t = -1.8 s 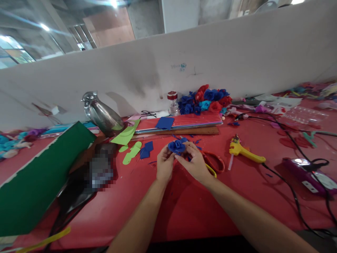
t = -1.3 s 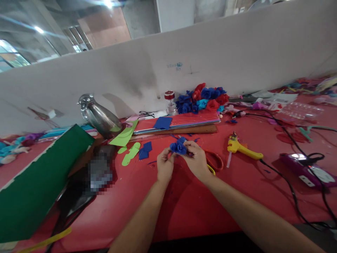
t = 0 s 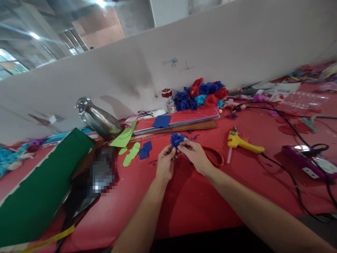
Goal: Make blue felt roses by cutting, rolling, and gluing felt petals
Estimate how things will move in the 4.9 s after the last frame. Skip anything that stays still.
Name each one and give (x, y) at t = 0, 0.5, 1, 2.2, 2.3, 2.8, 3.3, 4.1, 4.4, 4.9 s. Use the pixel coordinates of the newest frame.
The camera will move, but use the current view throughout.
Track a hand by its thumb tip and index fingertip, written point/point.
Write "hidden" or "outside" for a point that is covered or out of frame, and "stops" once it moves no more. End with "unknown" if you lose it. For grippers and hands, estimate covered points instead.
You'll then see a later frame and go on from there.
blue felt rose: (177, 140) (175, 141) (174, 146) (172, 139) (171, 139) (162, 137) (166, 143) (171, 147) stops
yellow hot glue gun: (242, 143) (242, 143) (242, 143) (242, 143) (242, 143) (237, 141) (222, 145) (189, 153) stops
left hand: (179, 148)/(177, 147) (177, 149)/(175, 148) (178, 152)/(175, 152) (174, 146)/(172, 149) (173, 146)/(171, 149) (163, 144)/(162, 147) (165, 153)/(164, 153) (168, 155)/(168, 156) stops
right hand: (177, 147)/(177, 147) (179, 148)/(178, 147) (180, 144)/(178, 146) (181, 140)/(181, 144) (186, 136)/(185, 142) (244, 149)/(239, 140) unknown

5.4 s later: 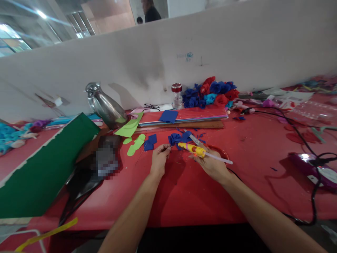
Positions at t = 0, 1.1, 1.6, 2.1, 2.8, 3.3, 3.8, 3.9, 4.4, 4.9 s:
blue felt rose: (174, 139) (175, 129) (179, 131) (185, 132) (183, 132) (183, 132) (181, 134) (181, 134) (178, 135) (176, 137)
yellow hot glue gun: (196, 150) (251, 144) stops
left hand: (173, 147)/(170, 148) (179, 140)/(175, 141) (182, 140)/(179, 142) (188, 144)/(184, 146) (186, 143)/(184, 143) (183, 140)/(179, 141) (185, 141)/(181, 141) stops

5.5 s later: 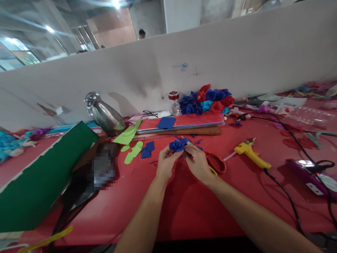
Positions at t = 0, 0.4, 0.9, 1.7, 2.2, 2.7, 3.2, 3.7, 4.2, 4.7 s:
left hand: (184, 151)/(181, 147) (184, 153)/(183, 152) (184, 151)/(183, 148) (180, 149)/(177, 148) (179, 150)/(175, 147) (180, 150)/(179, 150) (180, 153)/(179, 148) (183, 150)/(183, 148) (183, 151)/(185, 151) (185, 152)/(187, 155)
right hand: (184, 153)/(178, 153) (186, 156)/(180, 157) (180, 155)/(179, 160) (181, 153)/(178, 155) (186, 149)/(181, 151) (187, 150)/(182, 148) (184, 150)/(180, 150) (182, 153)/(177, 154) (180, 151)/(178, 149) (184, 149)/(184, 153)

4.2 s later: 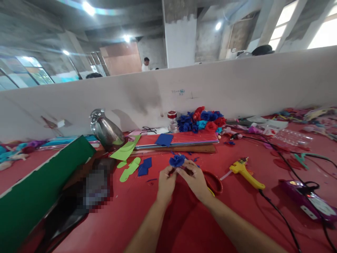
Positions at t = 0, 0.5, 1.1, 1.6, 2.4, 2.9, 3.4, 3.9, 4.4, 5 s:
blue felt rose: (177, 161) (179, 161) (181, 160) (181, 162) (203, 148) (181, 161) stops
left hand: (181, 169)/(183, 169) (183, 170)/(184, 173) (181, 170)/(184, 174) (180, 172)/(183, 175) (166, 163)/(168, 162) (181, 168)/(183, 166) (182, 169)/(183, 167) (179, 165)/(178, 171) (181, 168)/(182, 173) (181, 168)/(181, 173)
right hand: (178, 169)/(176, 167) (182, 167)/(182, 171) (182, 167)/(182, 171) (183, 167)/(181, 168) (197, 155)/(199, 157) (182, 167)/(182, 170) (183, 169)/(181, 172) (180, 171)/(180, 168) (179, 169)/(180, 168) (181, 168)/(182, 168)

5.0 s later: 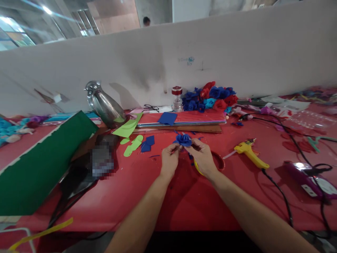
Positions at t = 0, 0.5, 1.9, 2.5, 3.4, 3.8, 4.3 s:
blue felt rose: (183, 140) (182, 136) (196, 133) (185, 137) (181, 138) (185, 142) (185, 144)
left hand: (184, 146)/(183, 151) (185, 146)/(184, 149) (182, 151)/(188, 150) (185, 147)/(185, 143) (181, 143)/(180, 145) (181, 147)/(183, 146) (186, 147)/(184, 149)
right hand: (184, 146)/(185, 146) (186, 144)/(184, 144) (191, 139)/(192, 140) (183, 146)/(184, 147) (183, 149)/(181, 150) (193, 138)/(190, 142) (189, 140)/(190, 146)

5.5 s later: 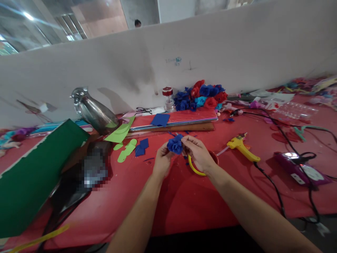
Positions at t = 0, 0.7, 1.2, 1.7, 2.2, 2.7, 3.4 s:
blue felt rose: (175, 145) (175, 139) (176, 138) (178, 140) (179, 140) (179, 141) (168, 143)
left hand: (180, 148)/(177, 150) (176, 145)/(174, 149) (175, 148)/(176, 145) (177, 150)/(179, 146) (175, 149)/(178, 147) (176, 149)/(177, 149) (172, 146)/(171, 149)
right hand: (181, 140)/(183, 146) (181, 145)/(181, 145) (178, 147)/(178, 144) (181, 145)/(179, 144) (179, 149)/(182, 143) (179, 155)/(170, 151) (173, 169)/(165, 169)

